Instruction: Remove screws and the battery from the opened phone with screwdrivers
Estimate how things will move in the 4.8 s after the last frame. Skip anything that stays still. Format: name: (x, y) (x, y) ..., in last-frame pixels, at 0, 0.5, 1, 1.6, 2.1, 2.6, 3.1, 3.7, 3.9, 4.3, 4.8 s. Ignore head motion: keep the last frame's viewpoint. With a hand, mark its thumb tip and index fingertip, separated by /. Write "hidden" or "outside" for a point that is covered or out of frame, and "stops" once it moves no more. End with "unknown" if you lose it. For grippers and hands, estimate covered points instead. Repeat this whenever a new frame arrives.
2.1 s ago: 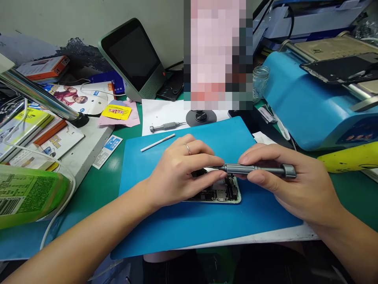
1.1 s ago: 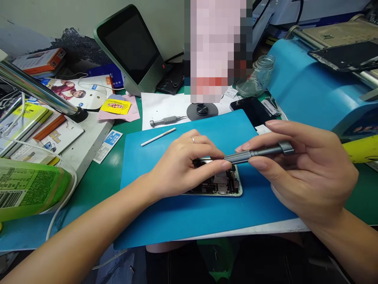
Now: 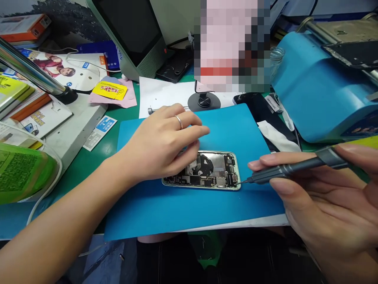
gray precision screwdriver with wide cap: (292, 170) (274, 172) (267, 172) (271, 170) (270, 163) (267, 163) (265, 163) (263, 163) (263, 163) (263, 164) (266, 168)
left hand: (197, 141)/(207, 134) (200, 143)/(206, 140) (201, 144)/(206, 142) (201, 143)/(205, 141) (202, 144)/(206, 143) (201, 145)/(205, 144) (201, 145)/(205, 144) (201, 144)/(206, 144) (201, 145)/(206, 144) (203, 147)/(209, 144) (225, 189)/(218, 177)
right hand: (259, 179)/(348, 142) (250, 182)/(304, 147) (249, 179)/(283, 150) (250, 182)/(309, 148) (248, 174)/(303, 140) (247, 170)/(291, 135) (245, 173)/(284, 138) (244, 174)/(285, 139) (243, 175)/(286, 137) (243, 177)/(290, 140) (248, 179)/(271, 153)

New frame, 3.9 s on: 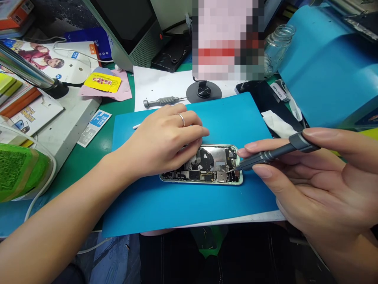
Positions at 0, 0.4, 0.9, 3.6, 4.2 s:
gray precision screwdriver with wide cap: (270, 155) (271, 156) (273, 161) hidden (272, 166)
left hand: (200, 137)/(206, 137) (203, 140)/(209, 137) (227, 184)/(219, 171) (225, 170)/(221, 179) (224, 180)/(218, 173)
right hand: (246, 168)/(301, 124) (247, 171)/(307, 127) (251, 174)/(281, 144) unknown

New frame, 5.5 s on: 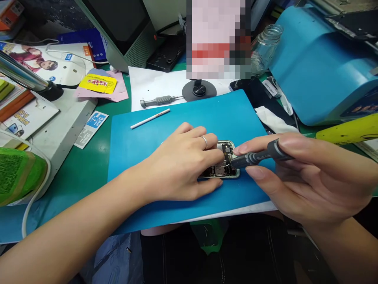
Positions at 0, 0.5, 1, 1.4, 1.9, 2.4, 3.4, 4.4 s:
left hand: (221, 177)/(213, 167) (223, 177)/(214, 165) (225, 182)/(214, 164) (224, 183)/(214, 163) (226, 185)/(213, 162) (226, 185)/(213, 163) (226, 184)/(211, 164) (236, 183)/(214, 166)
right hand: (237, 169)/(266, 134) (245, 161)/(274, 121) (246, 163)/(281, 134) (246, 165)/(278, 135) (247, 163)/(281, 133) (235, 172)/(265, 133) (250, 161)/(291, 116) (255, 171)/(278, 142)

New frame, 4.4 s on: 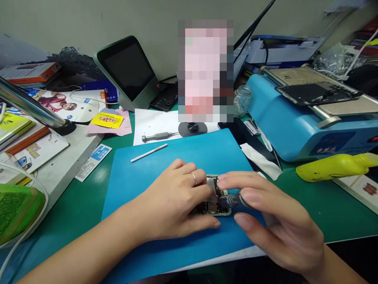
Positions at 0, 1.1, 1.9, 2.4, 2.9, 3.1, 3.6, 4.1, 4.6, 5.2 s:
gray precision screwdriver with wide cap: (235, 201) (235, 201) (233, 197) (233, 198) (231, 145) (230, 130) (223, 150) (220, 157) (221, 155) (222, 154)
opened phone with exposed internals: (198, 195) (198, 195) (198, 195) (198, 195) (194, 194) (194, 195) (197, 192) (196, 191) (196, 189) (196, 187)
left hand: (224, 221)/(205, 201) (235, 237)/(211, 202) (227, 230)/(205, 199) (225, 229)/(204, 199) (193, 222)/(189, 172) (184, 215)/(185, 180) (183, 208)/(185, 179) (187, 207)/(183, 184) (187, 201)/(186, 183) (186, 199)/(181, 187)
right hand: (238, 208)/(241, 192) (239, 206)/(242, 193) (234, 206)/(241, 187) (232, 204)/(238, 186) unknown

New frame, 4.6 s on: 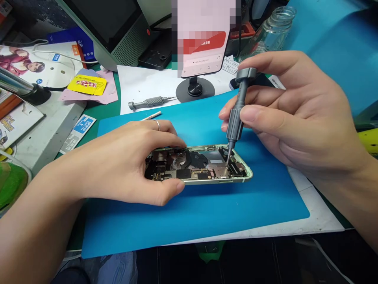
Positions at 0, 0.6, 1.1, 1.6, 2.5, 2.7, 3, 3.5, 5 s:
gray precision screwdriver with wide cap: (236, 118) (237, 116) (236, 119) (237, 119) (237, 125) (232, 131) (232, 136) (233, 138) (244, 157)
left hand: (184, 180)/(185, 158) (183, 177)/(179, 163) (185, 178)/(185, 159) (185, 181)/(186, 159) (185, 184)/(183, 154) (185, 178)/(183, 150) stops
right hand: (234, 114)/(244, 68) (235, 110)/(244, 66) (235, 114)/(245, 70) (237, 118)/(245, 66) (230, 133)/(237, 79) (225, 147)/(229, 98) (228, 153)/(233, 97) unknown

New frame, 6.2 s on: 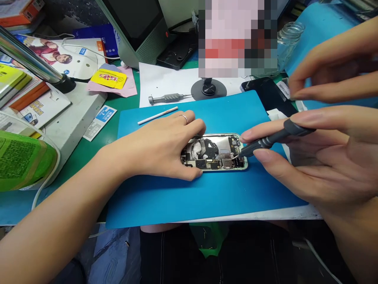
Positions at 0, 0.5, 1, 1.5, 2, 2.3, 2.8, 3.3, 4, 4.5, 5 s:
gray precision screwdriver with wide cap: (267, 142) (265, 145) (270, 148) (269, 146) (313, 189) (294, 158) (300, 143) (296, 151) stops
right hand: (249, 155)/(271, 120) (221, 165)/(231, 121) (256, 154)/(268, 134) (254, 149)/(268, 130) (304, 198)/(296, 157) (291, 170)/(276, 133) (290, 139)/(285, 127) (291, 138)/(285, 132) (326, 176)/(315, 167) (314, 176)/(309, 169) (314, 175)/(307, 170)

